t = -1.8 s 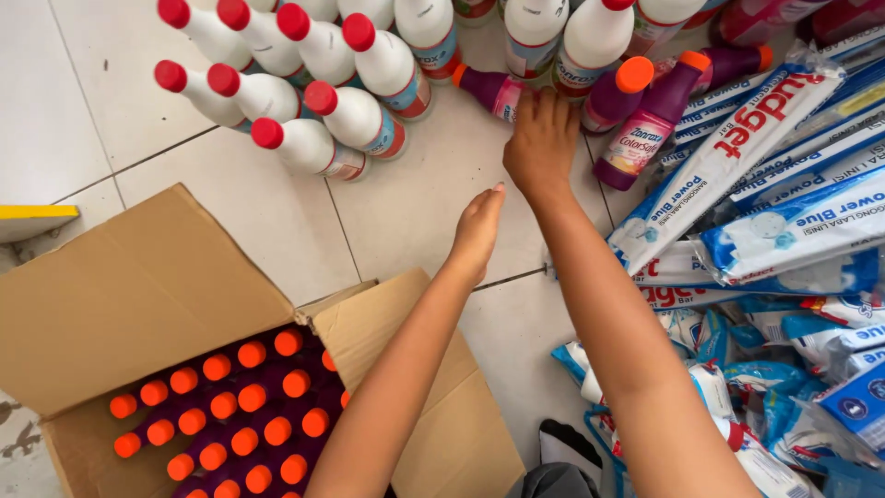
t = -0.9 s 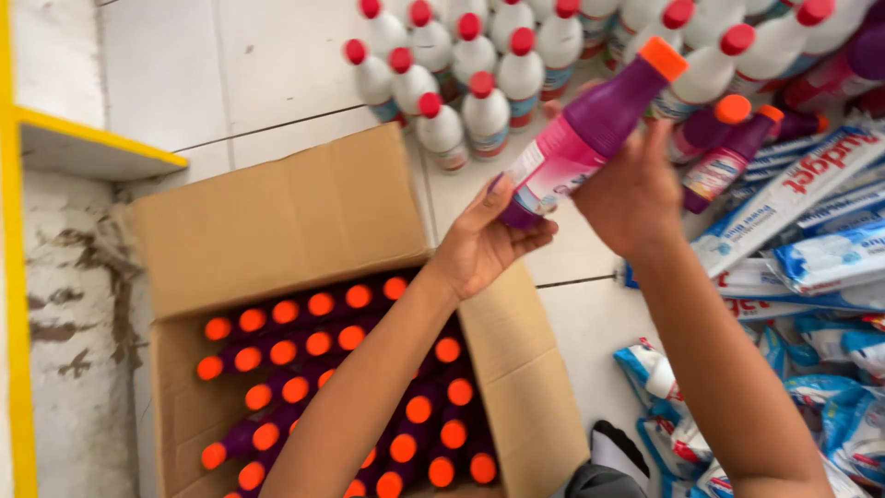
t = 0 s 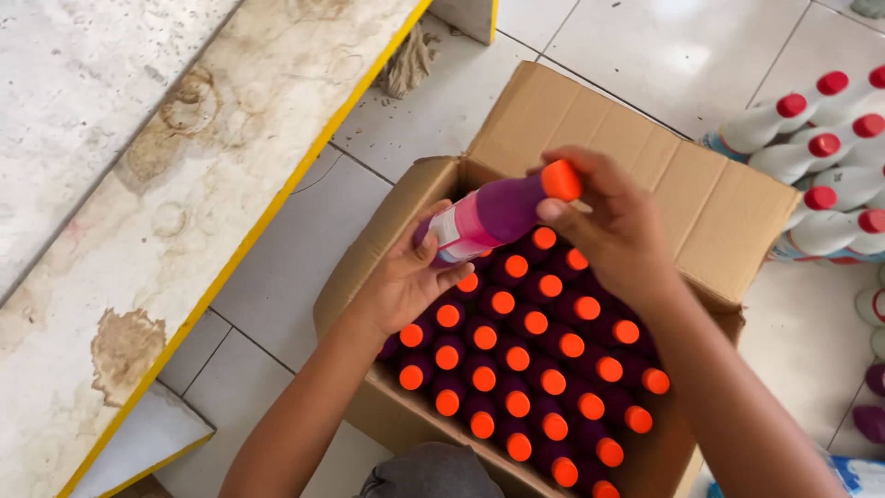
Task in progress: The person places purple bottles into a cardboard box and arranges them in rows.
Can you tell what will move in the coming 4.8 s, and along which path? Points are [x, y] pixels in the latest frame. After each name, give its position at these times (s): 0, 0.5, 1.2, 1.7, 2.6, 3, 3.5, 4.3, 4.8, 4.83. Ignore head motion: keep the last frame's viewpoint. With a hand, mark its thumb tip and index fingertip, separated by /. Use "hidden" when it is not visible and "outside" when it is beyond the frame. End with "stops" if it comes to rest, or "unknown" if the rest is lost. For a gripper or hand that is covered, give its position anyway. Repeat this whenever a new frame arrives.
purple bottle with orange cap: [491, 219] [438, 265] [488, 276] stops
purple bottle with orange cap: outside outside outside outside outside [745, 329] [665, 458] [712, 462] stops
purple bottle with orange cap: outside outside outside outside outside outside outside outside [827, 407] [824, 407]
left hand: [432, 236]/[450, 207] [402, 256]/[431, 260] [661, 266]/[671, 266] outside/[869, 382] [827, 325]/[817, 338] [644, 328]/[649, 374] [617, 463]/outside [826, 424]/[792, 423] [823, 428]/[774, 407] [821, 427]/[773, 406]
right hand: [545, 207]/[550, 157] [440, 277]/[435, 252] [679, 282]/[676, 273] outside outside [811, 288]/[835, 266] [669, 385]/[676, 378] outside [876, 402]/outside [874, 401]/outside

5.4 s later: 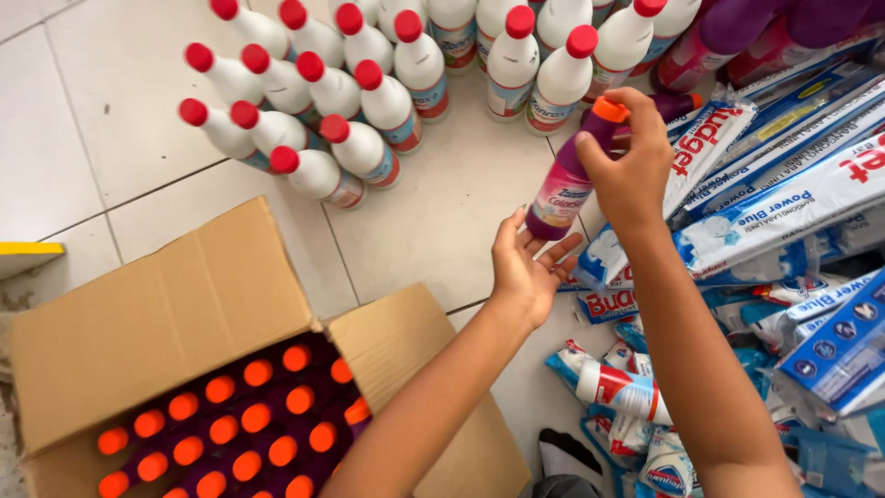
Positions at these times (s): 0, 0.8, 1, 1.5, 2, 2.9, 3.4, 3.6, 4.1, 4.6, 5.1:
purple bottle with orange cap: [573, 173] [336, 472] [349, 484] outside outside [360, 483] stops
purple bottle with orange cap: [669, 107] [669, 107] [669, 107] [669, 107] [612, 139] [520, 237] [276, 432] [265, 495] outside stops
white bottle with red cap: [628, 393] [628, 393] [628, 393] [628, 393] [628, 393] [628, 393] [628, 393] [628, 393] [628, 393] [691, 345] [445, 299]
left hand: [518, 212]/[551, 215] [325, 472]/outside [338, 482]/outside [349, 441]/[360, 424] [535, 235]/[537, 241] [482, 219]/[487, 235] [222, 484]/[286, 495] outside [522, 480]/outside [654, 325]/[621, 337] [456, 367]/[485, 370]
right hand: [586, 135]/[613, 97] [295, 423]/[303, 390] [313, 438]/[327, 407] [384, 320]/[399, 295] [576, 163]/[602, 115] [553, 215]/[558, 204] [263, 383]/[263, 346] [225, 439]/[238, 409] [617, 282]/[626, 274] [745, 340]/[758, 358] [481, 323]/[497, 301]

